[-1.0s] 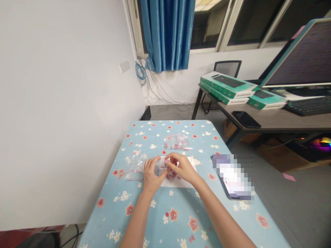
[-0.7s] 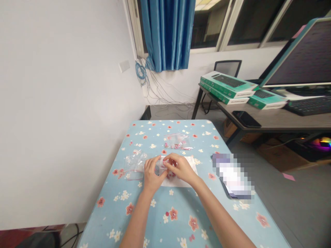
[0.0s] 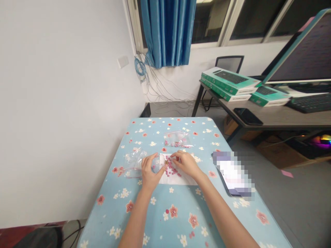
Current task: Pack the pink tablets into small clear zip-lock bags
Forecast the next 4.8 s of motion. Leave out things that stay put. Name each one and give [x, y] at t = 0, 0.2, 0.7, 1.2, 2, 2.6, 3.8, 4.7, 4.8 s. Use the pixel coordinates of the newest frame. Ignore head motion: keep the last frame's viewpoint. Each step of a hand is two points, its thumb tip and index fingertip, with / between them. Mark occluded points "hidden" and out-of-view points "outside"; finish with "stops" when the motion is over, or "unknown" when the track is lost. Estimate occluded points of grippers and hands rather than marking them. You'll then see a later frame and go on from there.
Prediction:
right hand: [173, 159]/[171, 159] [173, 161]/[170, 160] [172, 161]/[171, 161] [172, 156]/[172, 158] [164, 161]/[165, 161] [174, 155]/[173, 154] [170, 159]/[168, 158] [165, 158]/[164, 159] [164, 159]/[164, 160]

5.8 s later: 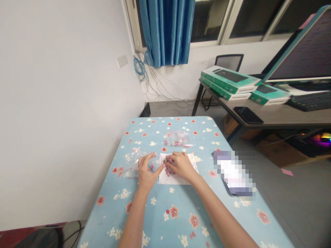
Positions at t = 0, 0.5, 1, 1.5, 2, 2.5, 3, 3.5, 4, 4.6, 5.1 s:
small clear zip-lock bag: [155, 163] [155, 163] [155, 164] [155, 164] [155, 164] [155, 164] [155, 164] [160, 164] [160, 165] [162, 166] [163, 167]
left hand: [162, 164]/[155, 154] [162, 164]/[155, 154] [163, 165]/[155, 154] [163, 165]/[155, 154] [163, 165]/[156, 154] [163, 165]/[156, 154] [163, 165]/[156, 154] [165, 166]/[159, 155] [165, 166]/[160, 155] [157, 160]/[158, 160] [157, 159]/[158, 163]
right hand: [168, 162]/[166, 161] [168, 163]/[168, 162] [168, 163]/[169, 164] [168, 163]/[168, 164] [168, 164]/[169, 165] [170, 164]/[172, 167] [174, 162]/[172, 159] [171, 157]/[170, 157] [165, 164]/[165, 163] [170, 159]/[168, 157] [169, 161]/[168, 161]

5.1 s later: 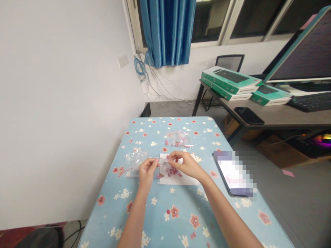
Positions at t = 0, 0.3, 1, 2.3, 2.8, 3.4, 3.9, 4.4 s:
small clear zip-lock bag: [163, 167] [162, 167] [163, 169] [163, 169] [165, 164] [165, 161] [168, 141] [168, 139]
left hand: [158, 159]/[159, 163] [156, 160]/[157, 165] [163, 164]/[162, 160] [163, 164]/[156, 155] [160, 162]/[159, 154] [156, 157]/[152, 155] [165, 147]/[166, 141] [161, 150]/[159, 143]
right hand: [170, 161]/[169, 161] [170, 160]/[171, 165] [163, 164]/[167, 169] [165, 162]/[167, 167] [169, 159]/[171, 164] [171, 155]/[172, 159] [166, 138]/[165, 141] [171, 141]/[171, 136]

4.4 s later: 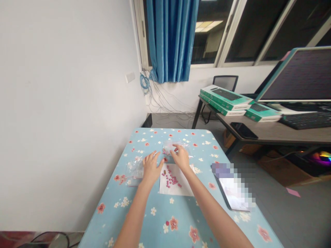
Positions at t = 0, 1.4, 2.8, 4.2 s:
left hand: [162, 160]/[160, 153] [166, 173]/[159, 157] [160, 171]/[154, 159] [164, 173]/[159, 160]
right hand: [171, 151]/[172, 146] [167, 166]/[168, 169] [169, 167]/[169, 166] [167, 163]/[165, 163]

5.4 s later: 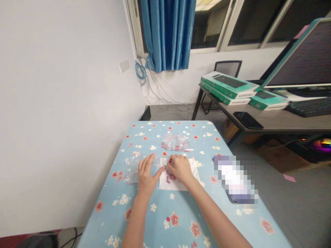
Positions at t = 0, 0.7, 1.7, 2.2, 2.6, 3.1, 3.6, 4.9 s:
left hand: [161, 166]/[155, 154] [160, 166]/[156, 154] [144, 157]/[154, 153] [149, 158]/[158, 154] [152, 158]/[161, 156] [155, 159]/[163, 160] [149, 158]/[159, 156] [151, 158]/[161, 157]
right hand: [170, 163]/[170, 163] [162, 161]/[161, 162] [176, 163]/[170, 163] [175, 164]/[170, 165] [172, 155]/[172, 157] [165, 156]/[164, 158] [170, 152]/[167, 154] [171, 157]/[170, 157]

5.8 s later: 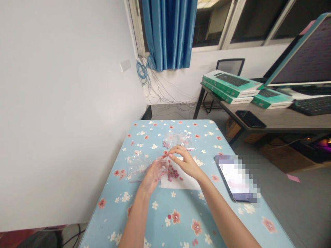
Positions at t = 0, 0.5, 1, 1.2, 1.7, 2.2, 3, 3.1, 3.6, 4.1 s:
small clear zip-lock bag: [159, 167] [148, 162] [148, 163] [148, 163] [155, 165] [158, 167] [144, 162] stops
left hand: [157, 159]/[164, 157] [140, 156]/[147, 151] [142, 157]/[148, 152] [143, 156]/[149, 152] [161, 163]/[160, 154] [165, 165]/[165, 155] [138, 156]/[145, 151] [139, 155]/[146, 151] [140, 156]/[148, 152] [141, 155]/[149, 152]
right hand: [169, 155]/[167, 157] [173, 165]/[171, 165] [171, 166]/[173, 167] [170, 165]/[173, 167] [172, 153]/[173, 156] [167, 158]/[166, 160] [168, 162]/[168, 163] [167, 164]/[166, 164] [168, 166]/[166, 166] [168, 169]/[167, 169]

